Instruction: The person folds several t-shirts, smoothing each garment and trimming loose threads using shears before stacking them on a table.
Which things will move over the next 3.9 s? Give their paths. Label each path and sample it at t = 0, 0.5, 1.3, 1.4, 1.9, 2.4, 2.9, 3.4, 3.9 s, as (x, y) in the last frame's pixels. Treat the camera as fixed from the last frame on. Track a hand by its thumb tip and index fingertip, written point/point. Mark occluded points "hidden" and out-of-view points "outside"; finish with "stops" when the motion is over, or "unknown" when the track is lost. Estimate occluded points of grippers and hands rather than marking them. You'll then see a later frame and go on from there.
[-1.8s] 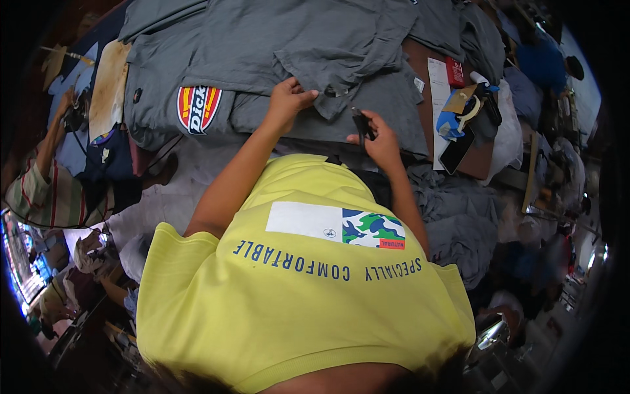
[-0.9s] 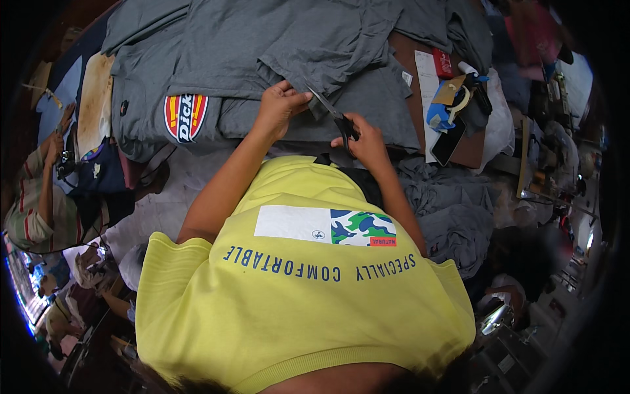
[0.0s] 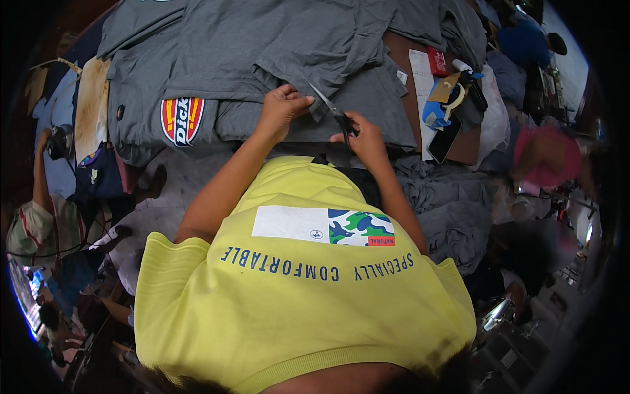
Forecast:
black-handled scissors: (336, 114) (445, 117) (460, 128) (464, 145) stops
gray sleeveless Dickies t-shirt: (273, 47) (277, 53) (290, 36) (293, 34) (310, 16) (313, 37) (313, 40) (305, 71) (306, 117)
left hand: (313, 98)/(304, 94) (335, 138)/(335, 131) (294, 80)/(301, 69) (318, 85)/(329, 72) (257, 46)/(273, 27) (293, 138)/(313, 105) (273, 8)/outside (245, 26)/(247, 14) (248, 143)/(254, 120)
right hand: (337, 135)/(349, 115) (441, 124)/(450, 110) (453, 120)/(461, 120) (413, 99)/(423, 89) (432, 87)/(436, 74) (360, 19)/(360, 5) (375, 56)/(375, 43) (394, 115)/(394, 104) (391, 96)/(383, 87)

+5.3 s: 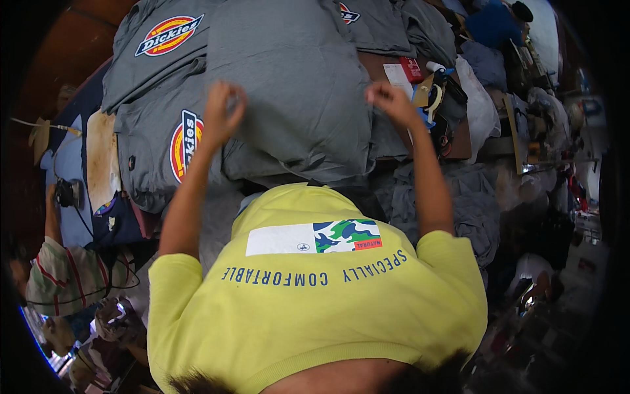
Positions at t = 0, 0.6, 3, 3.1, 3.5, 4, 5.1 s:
gray sleeveless Dickies t-shirt: (290, 89) (291, 83) hidden outside (276, 107) (270, 112) (263, 118)
left hand: (245, 101)/(242, 94) (342, 162)/(345, 148) unknown
right hand: (372, 99)/(370, 94) (378, 158)/(373, 149) unknown

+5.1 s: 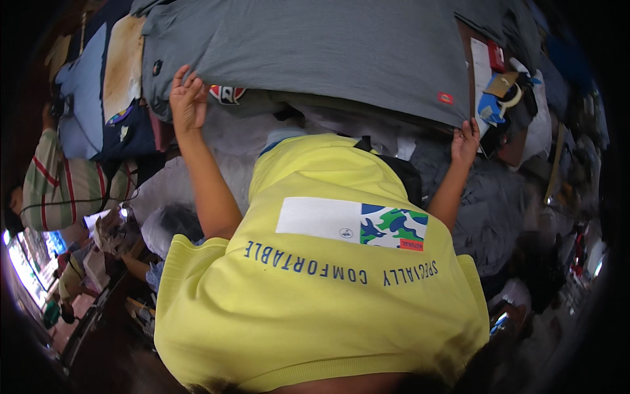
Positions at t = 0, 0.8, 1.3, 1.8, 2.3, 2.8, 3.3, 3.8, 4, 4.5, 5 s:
gray sleeveless Dickies t-shirt: (330, 41) (363, 38) (361, 31) (358, 68) (349, 64) (348, 90) (347, 97) (360, 119) (375, 125) (379, 146) (381, 152)
left hand: (198, 81)/(187, 66) (214, 55)/(218, 59) (247, 8)/(234, 10) (213, 118)/(209, 115) (252, 30)/(233, 26) (219, 101)/(216, 95) (284, 11)/(270, 6) (269, 69)/(300, 86) (196, 92)/(245, 89) (194, 108)/(226, 95) (209, 158)/(239, 144)
right hand: (465, 125)/(473, 120) (469, 124)/(471, 111) (457, 68)/(462, 62) (455, 169)/(456, 162) (433, 68)/(441, 61) (466, 121)/(474, 114) (438, 45)/(436, 44) (451, 118)/(416, 108) (525, 171)/(493, 142) (542, 193)/(508, 178) (527, 199)/(507, 190)

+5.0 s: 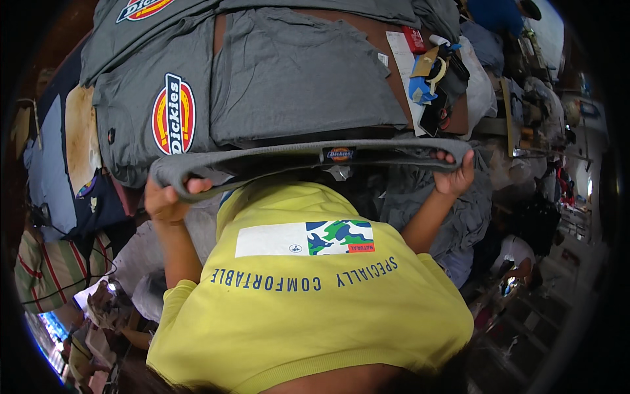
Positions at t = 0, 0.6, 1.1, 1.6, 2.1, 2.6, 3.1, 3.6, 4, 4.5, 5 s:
gray sleeveless Dickies t-shirt: (310, 163) (293, 115) (293, 116) (291, 110) (290, 111) (289, 110) (299, 105) (308, 113) (319, 108) stops
left hand: (168, 207)/(190, 190) (192, 47)/(214, 47) (214, 47)/(222, 54) (250, 112)/(255, 92) (246, 67)/(243, 42) (234, 37)/(220, 35) (289, 37)/(287, 32) (366, 51)/(362, 41) (350, 15)/(350, 10) (355, 19)/(355, 10) (331, 24)/(335, 21)
right hand: (477, 155)/(453, 155) (384, 44)/(362, 45) (370, 39)/(355, 47) (325, 107)/(320, 87) (342, 70)/(345, 51) (347, 42)/(350, 40) (371, 54)/(370, 52) (354, 154)/(359, 149) (378, 154)/(380, 154) (389, 155)/(391, 153) (384, 166)/(391, 159)

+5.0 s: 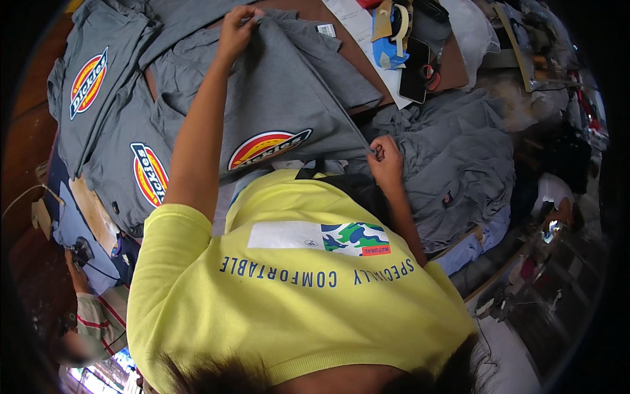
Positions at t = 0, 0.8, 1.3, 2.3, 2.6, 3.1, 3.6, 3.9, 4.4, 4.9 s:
gray sleeveless Dickies t-shirt: (276, 120) (283, 127) (255, 128) (274, 134) (276, 133) (284, 122) (240, 170) (226, 217) (259, 123) (239, 134)
left hand: (254, 19)/(256, 14) (290, 27)/(294, 18) (167, 103)/(159, 99) (188, 168)/(183, 149) (261, 187)/(248, 169) (283, 153)/(289, 156) (173, 243)/(170, 213) (132, 248)/(126, 234) (153, 86)/(161, 82) (188, 106)/(199, 108)
right hand: (371, 154)/(375, 146) (379, 147)/(385, 134) (279, 37)/(280, 24) (308, 26)/(304, 22) (305, 24)/(299, 18) (294, 24)/(289, 17) (367, 40)/(366, 27) (417, 40)/(410, 26) (285, 1)/outside (192, 58)/(187, 51)

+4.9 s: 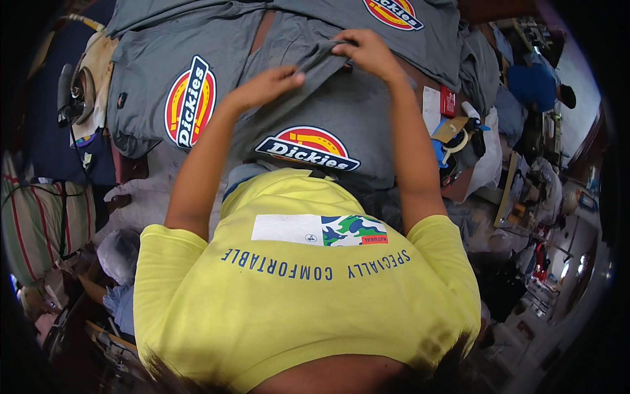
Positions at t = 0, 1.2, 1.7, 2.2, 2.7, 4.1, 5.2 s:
gray sleeveless Dickies t-shirt: (315, 136) (321, 144) (318, 145) (327, 148) (310, 133) outside (312, 85)
left hand: (304, 81)/(297, 87) (248, 143)/(237, 133) (247, 139)/(248, 133) (262, 170)/(264, 164) (204, 133)/(208, 121) unknown
right hand: (334, 51)/(332, 40) (417, 71)/(418, 65) (407, 91)/(409, 78) (408, 108)/(409, 92) (390, 141)/(390, 143) unknown

